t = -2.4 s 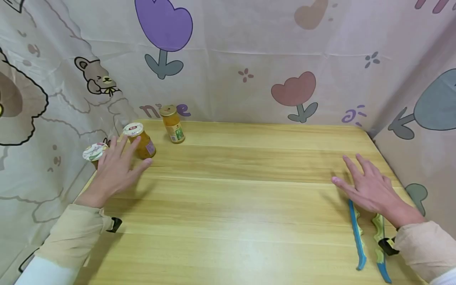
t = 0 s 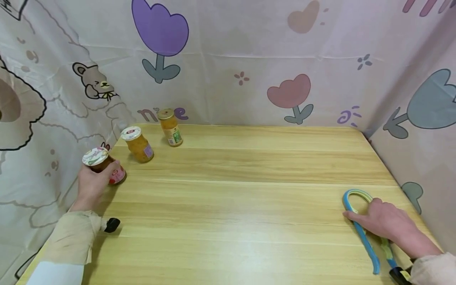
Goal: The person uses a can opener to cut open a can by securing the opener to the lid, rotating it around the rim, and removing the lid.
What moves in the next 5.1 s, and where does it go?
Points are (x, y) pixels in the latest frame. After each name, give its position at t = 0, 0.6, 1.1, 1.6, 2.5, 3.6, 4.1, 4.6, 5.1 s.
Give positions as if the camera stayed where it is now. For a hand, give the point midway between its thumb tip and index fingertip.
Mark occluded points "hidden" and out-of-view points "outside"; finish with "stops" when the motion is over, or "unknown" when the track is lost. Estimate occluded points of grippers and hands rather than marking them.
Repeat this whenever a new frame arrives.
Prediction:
dark jam jar with pink label: (109, 169) (124, 171) (148, 172) (171, 171) (222, 166) (268, 166) (287, 168) (303, 170) (312, 172)
white lid with pink floral print: (95, 157) (112, 158) (138, 160) (163, 158) (217, 153) (267, 154) (288, 156) (304, 158) (318, 159)
blue and green jar opener: (370, 226) (365, 212) (359, 200) (353, 198) (349, 194) (346, 187) (348, 179) (341, 169) (334, 165)
left hand: (100, 158) (117, 161) (141, 163) (169, 163) (220, 158) (272, 159) (293, 163) (310, 166) (317, 166)
right hand: (359, 218) (357, 205) (354, 194) (347, 194) (342, 189) (341, 185) (342, 179) (333, 168) (325, 163)

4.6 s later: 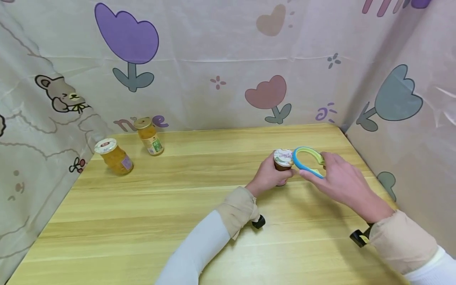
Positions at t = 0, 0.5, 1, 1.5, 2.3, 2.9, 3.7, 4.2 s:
dark jam jar with pink label: (282, 169) (292, 171) stops
white lid with pink floral print: (284, 158) (297, 158) stops
left hand: (290, 165) (297, 164) (300, 165) (299, 166) (301, 166) (303, 168) stops

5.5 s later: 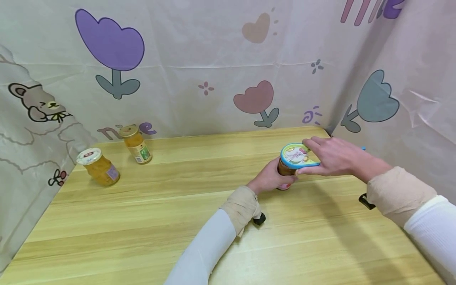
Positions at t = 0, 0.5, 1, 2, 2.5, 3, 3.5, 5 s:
white lid with pink floral print: (296, 155) (310, 165) (312, 182) (297, 205) (296, 207) (296, 210) (294, 206) (294, 206)
blue and green jar opener: (312, 156) (327, 168) (329, 187) (322, 211) (320, 212) (320, 212) (319, 212) (313, 211)
right hand: (299, 158) (314, 168) (315, 189) (306, 210) (303, 211) (307, 212) (307, 212) (300, 210)

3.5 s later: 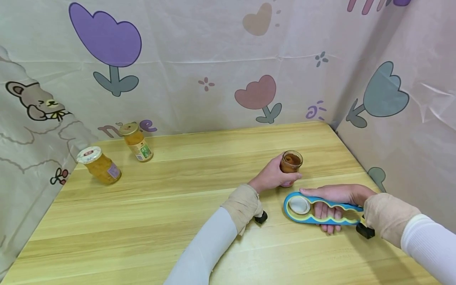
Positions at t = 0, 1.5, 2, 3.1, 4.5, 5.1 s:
blue and green jar opener: (323, 211) (316, 210) (303, 206) (292, 197) (295, 194) (295, 192)
white lid with red logo: (88, 154) (88, 154) (88, 154) hidden (89, 155) (99, 155)
left hand: (298, 169) (298, 161) (266, 146) (95, 127) (93, 155) (104, 157)
right hand: (310, 210) (303, 209) (292, 204) (284, 199) (285, 193) (286, 191)

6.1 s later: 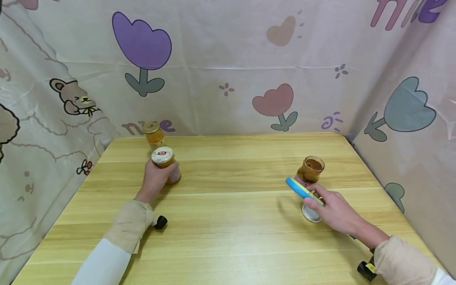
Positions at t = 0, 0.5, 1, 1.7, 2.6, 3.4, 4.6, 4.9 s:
blue and green jar opener: (311, 198) (312, 196) (315, 193) (316, 189) (306, 182) (294, 173) (281, 166) (280, 166)
orange jam jar with purple label: (167, 167) (182, 169) (202, 169) (230, 170) (253, 171) (260, 172) (264, 176) (264, 177)
white lid with red logo: (162, 154) (178, 156) (199, 156) (229, 157) (254, 158) (260, 159) (267, 160) (267, 160)
left hand: (165, 157) (182, 160) (202, 161) (233, 163) (258, 164) (266, 167) stops
right hand: (301, 195) (302, 195) (307, 192) (309, 187) (297, 182) (285, 173) (273, 168) (271, 169)

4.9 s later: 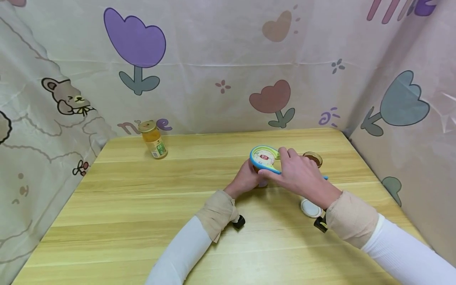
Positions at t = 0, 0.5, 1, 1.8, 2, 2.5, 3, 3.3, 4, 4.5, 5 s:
blue and green jar opener: (278, 163) (278, 163) (277, 163) (277, 163) (278, 163) (277, 164) (277, 165) (277, 165) (282, 164) (293, 180) (298, 211)
white lid with red logo: (264, 158) (265, 157) (265, 157) (265, 158) (265, 158) (265, 161) (263, 161) (263, 162) (268, 159) (276, 170) (276, 192)
left hand: (265, 165) (265, 165) (265, 165) (267, 167) (267, 168) (267, 169) (266, 170) (267, 171) (268, 172) stops
right hand: (269, 166) (268, 164) (269, 166) (270, 165) (270, 167) (270, 168) (269, 170) (270, 171) (273, 168) (281, 181) (286, 204)

